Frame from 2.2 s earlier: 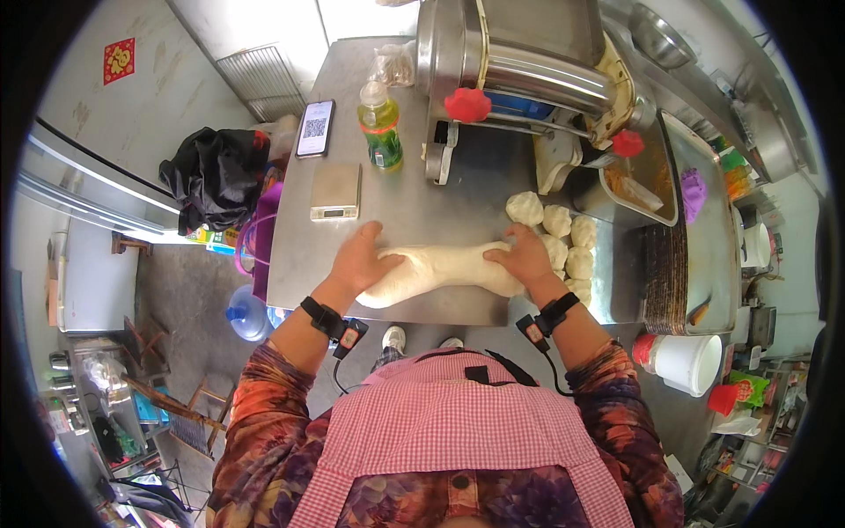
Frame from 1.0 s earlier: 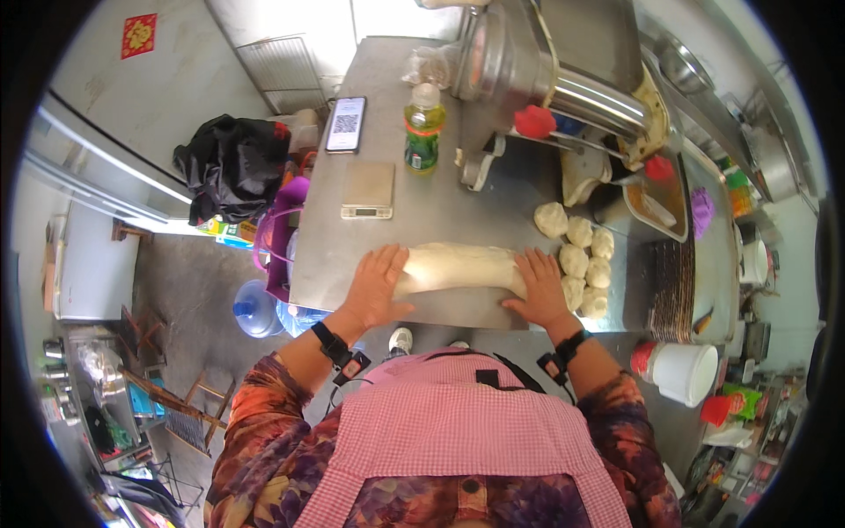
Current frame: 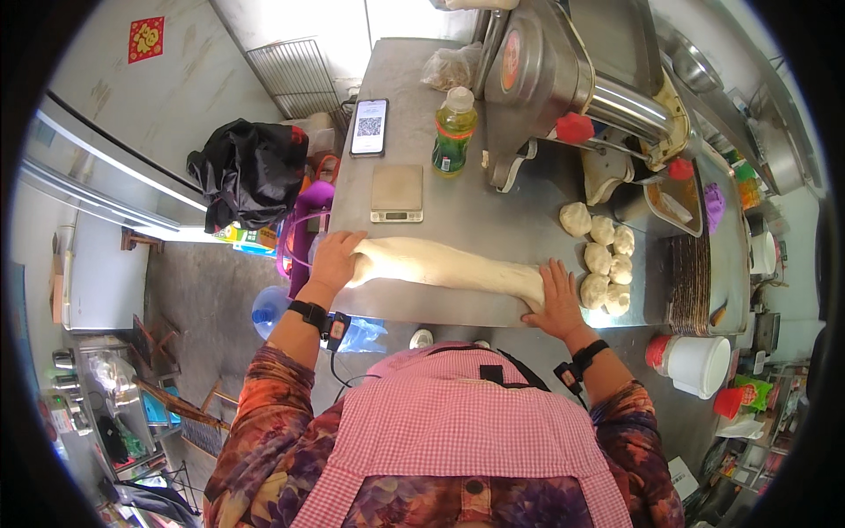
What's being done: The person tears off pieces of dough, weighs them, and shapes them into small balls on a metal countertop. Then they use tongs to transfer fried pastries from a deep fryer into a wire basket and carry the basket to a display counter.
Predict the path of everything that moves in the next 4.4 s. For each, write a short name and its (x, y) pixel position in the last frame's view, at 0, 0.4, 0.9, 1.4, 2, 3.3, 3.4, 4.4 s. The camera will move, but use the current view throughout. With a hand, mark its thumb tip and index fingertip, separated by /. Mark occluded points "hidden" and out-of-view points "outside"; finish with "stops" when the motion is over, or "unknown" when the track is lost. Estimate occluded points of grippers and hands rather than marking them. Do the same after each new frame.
long dough log: (446, 267) (456, 263) (454, 270) (450, 271) (434, 268) (421, 267) (421, 266) (441, 270)
small dough ball: hidden hidden hidden hidden (534, 312) (401, 184) stops
green-labelled plastic bottle: (453, 133) (453, 133) (453, 133) (453, 133) (453, 133) (453, 133) (453, 133) (466, 92)
left hand: (355, 254)/(363, 233) (360, 267)/(360, 233) (530, 301)/(533, 253) (530, 295)/(524, 270) (523, 288)/(521, 275) (524, 292)/(531, 266) (523, 290)/(530, 266) (474, 136)/(472, 129)
right hand: (526, 318)/(543, 267) (531, 301)/(545, 255) (540, 292)/(544, 264) (527, 297)/(532, 269) (539, 319)/(527, 303) (530, 287)/(536, 282) (533, 290)/(539, 286) (571, 297)/(573, 294)

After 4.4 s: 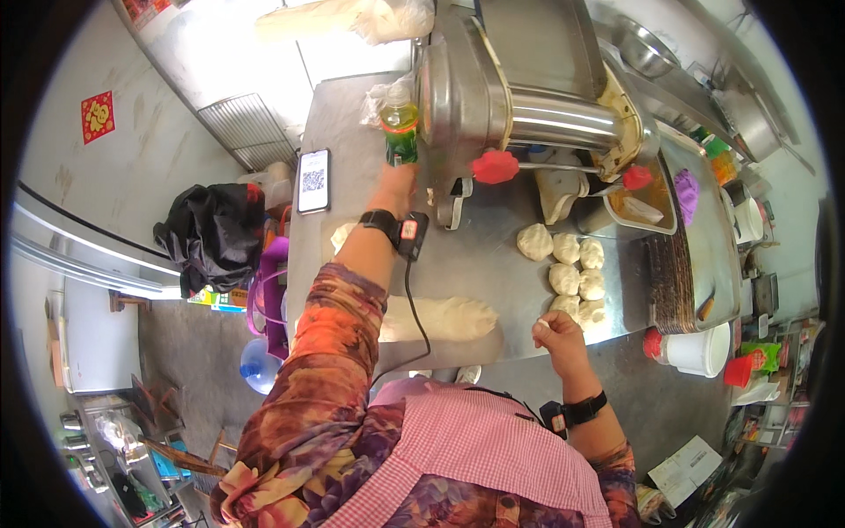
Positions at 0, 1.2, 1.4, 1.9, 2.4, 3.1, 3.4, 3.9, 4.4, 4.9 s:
long dough log: (407, 318) (407, 318) (407, 318) (407, 318) (407, 318) (400, 321) (397, 324) (387, 321) (382, 316) (376, 326)
small dough ball: (343, 236) (389, 244) (458, 287) (510, 324) (533, 282) stops
small dough ball: hidden hidden hidden hidden hidden hidden hidden hidden (494, 340) (487, 309)
left hand: (419, 172)/(417, 165) (393, 259)/(381, 237) (458, 295)/(453, 266) (512, 311)/(524, 295) (531, 309)/(532, 268) (467, 336)/(467, 287) (480, 330)/(472, 309) (478, 329)/(470, 311) (477, 327)/(474, 318) (463, 284)/(480, 273)
right hand: (537, 326)/(540, 322) (489, 297)/(485, 288) (481, 298)/(482, 282) (505, 329)/(501, 294) (600, 290)/(599, 262) (560, 323)/(558, 297) (499, 315)/(493, 299) (479, 337)/(481, 310) (486, 344)/(482, 324) (482, 319)/(484, 264)

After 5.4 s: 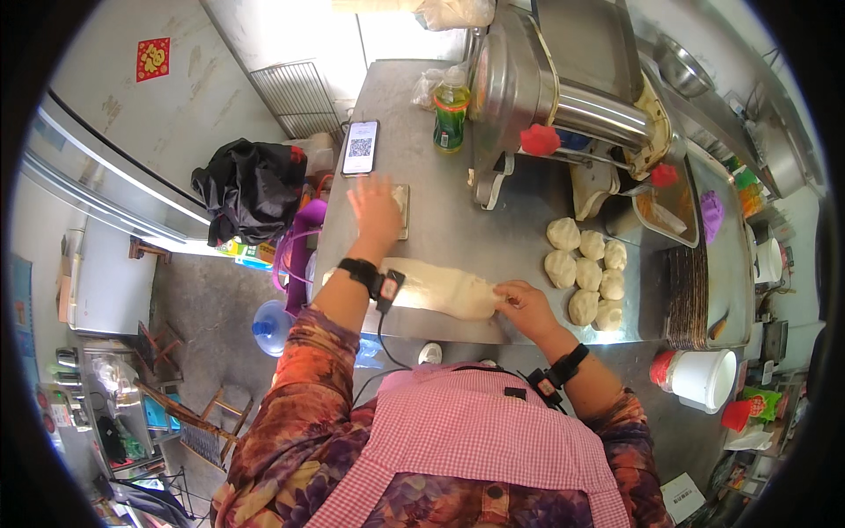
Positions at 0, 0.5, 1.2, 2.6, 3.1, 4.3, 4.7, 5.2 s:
long dough log: (422, 286) (403, 282) (422, 287) (422, 287) (412, 290) (408, 290) (408, 290) (393, 281)
small dough ball: (395, 201) (385, 205) (438, 217) (558, 299) stops
small dough ball: hidden hidden hidden hidden hidden (505, 279) (392, 202) (383, 207)
left hand: (397, 202)/(392, 178) (490, 303)/(504, 278) (439, 228)/(425, 210) (511, 313)/(517, 262) (482, 318)/(477, 294) (479, 261)/(497, 263) (388, 197)/(379, 186) (474, 304)/(483, 283)
right hand: (497, 308)/(497, 288) (504, 306)/(507, 300) (531, 278)/(530, 264) (570, 296)/(568, 289) (472, 303)/(463, 292) (495, 293)/(503, 243) (485, 302)/(494, 263) (480, 299)/(482, 295)

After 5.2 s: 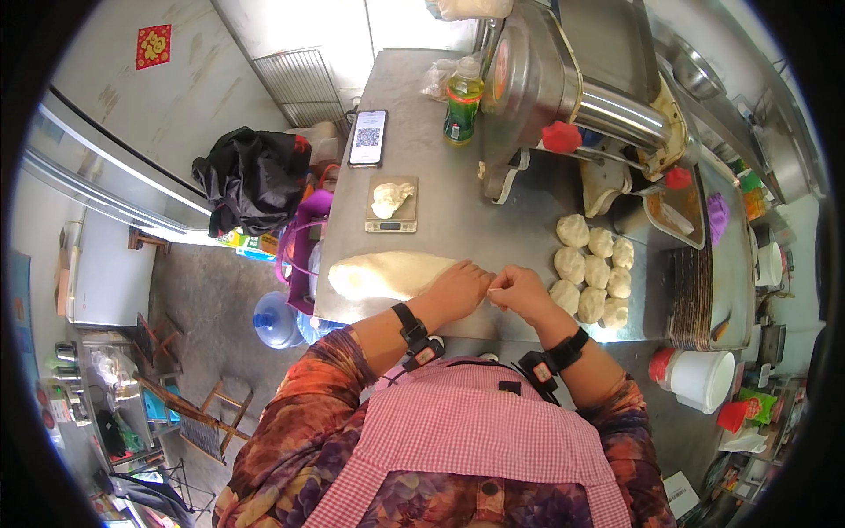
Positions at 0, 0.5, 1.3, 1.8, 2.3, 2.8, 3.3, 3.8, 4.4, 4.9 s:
long dough log: (403, 276) (396, 275) (411, 281) (413, 278) (413, 278) (413, 278) (413, 278) (413, 278) (428, 285) (425, 295)
small dough ball: (391, 198) (391, 198) (391, 198) (391, 198) (435, 209) (517, 281) (528, 214) (540, 218) stops
left hand: (482, 299)/(491, 278) (471, 249)/(469, 231) (457, 262)/(454, 220) (473, 266)/(475, 233) (433, 218)/(428, 201) (521, 273)/(526, 264) (536, 259)/(549, 216) (483, 301)/(483, 243) (496, 290)/(471, 275) (496, 334)/(500, 283)
right hand: (490, 294)/(491, 290) (504, 277)/(500, 246) (484, 293)/(487, 281) (509, 281)/(512, 277) (520, 265)/(522, 241) (528, 282)/(530, 265) (610, 296)/(611, 282) (608, 308)/(613, 287) (577, 308)/(580, 285) (490, 316)/(478, 296)

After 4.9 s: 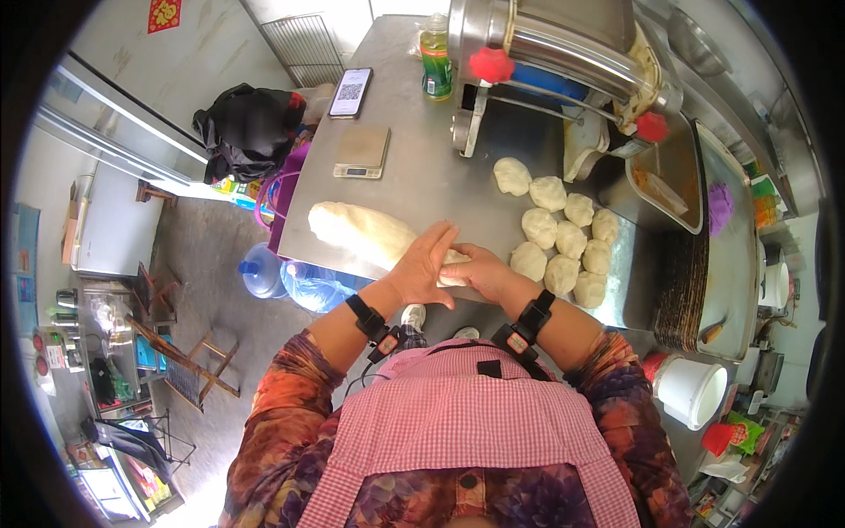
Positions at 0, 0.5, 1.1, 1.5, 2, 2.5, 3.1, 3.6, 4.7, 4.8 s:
long dough log: (376, 238) (371, 231) (400, 242) (400, 242) (400, 242) hidden hidden hidden hidden hidden
small dough ball: hidden hidden (482, 222) (382, 146) (376, 161) hidden hidden hidden hidden hidden
left hand: (451, 291)/(457, 235) (455, 266)/(448, 252) (460, 236)/(467, 222) (382, 152)/(385, 140) (443, 215)/(459, 196) (578, 439)/(587, 439) (572, 462)/(573, 463) (597, 466)/(595, 467) (666, 519)/(664, 519) (666, 522)/(665, 521)
right hand: (443, 268)/(439, 250) (448, 268)/(448, 231) (483, 233)/(478, 195) (491, 251)/(519, 220) (572, 376)/(593, 365) outside outside outside outside outside

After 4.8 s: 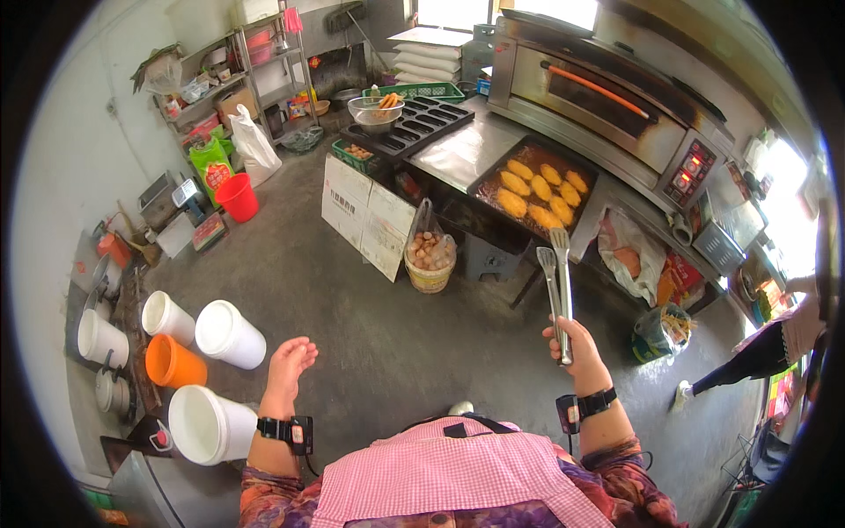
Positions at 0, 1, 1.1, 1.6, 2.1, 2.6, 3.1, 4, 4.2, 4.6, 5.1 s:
metal tongs: (558, 296) (511, 167) (508, 164) (503, 164) (514, 184) (507, 207) (507, 208) (507, 193) (508, 189) (526, 189) (534, 193)
round wire basket: (375, 112) (375, 112) (375, 112) (375, 110) (405, 116) (449, 138) stops
golden oval fried pastry: (511, 203) (511, 203) (511, 203) (511, 203) (511, 203) (511, 203) (518, 197) (520, 185) (520, 181) (547, 181) (548, 188)
left hand: (301, 348)/(305, 343) (353, 142)/(356, 147) (355, 140)/(358, 144) (362, 133)/(363, 132) (383, 137)/(387, 135) (426, 157)/(427, 155) (430, 157)/(434, 158) (414, 142)/(424, 148) (416, 136)/(424, 146) (422, 145)/(425, 153) (422, 147)/(423, 153)
right hand: (561, 317)/(554, 321) (517, 189)/(515, 194) (512, 184)/(511, 191) (502, 183)/(502, 189) (515, 204)/(513, 211) (512, 225)/(503, 230) (505, 227)/(503, 231) (506, 211)/(502, 215) (506, 206)/(505, 210) (524, 206)/(522, 211) (533, 207)/(527, 212)

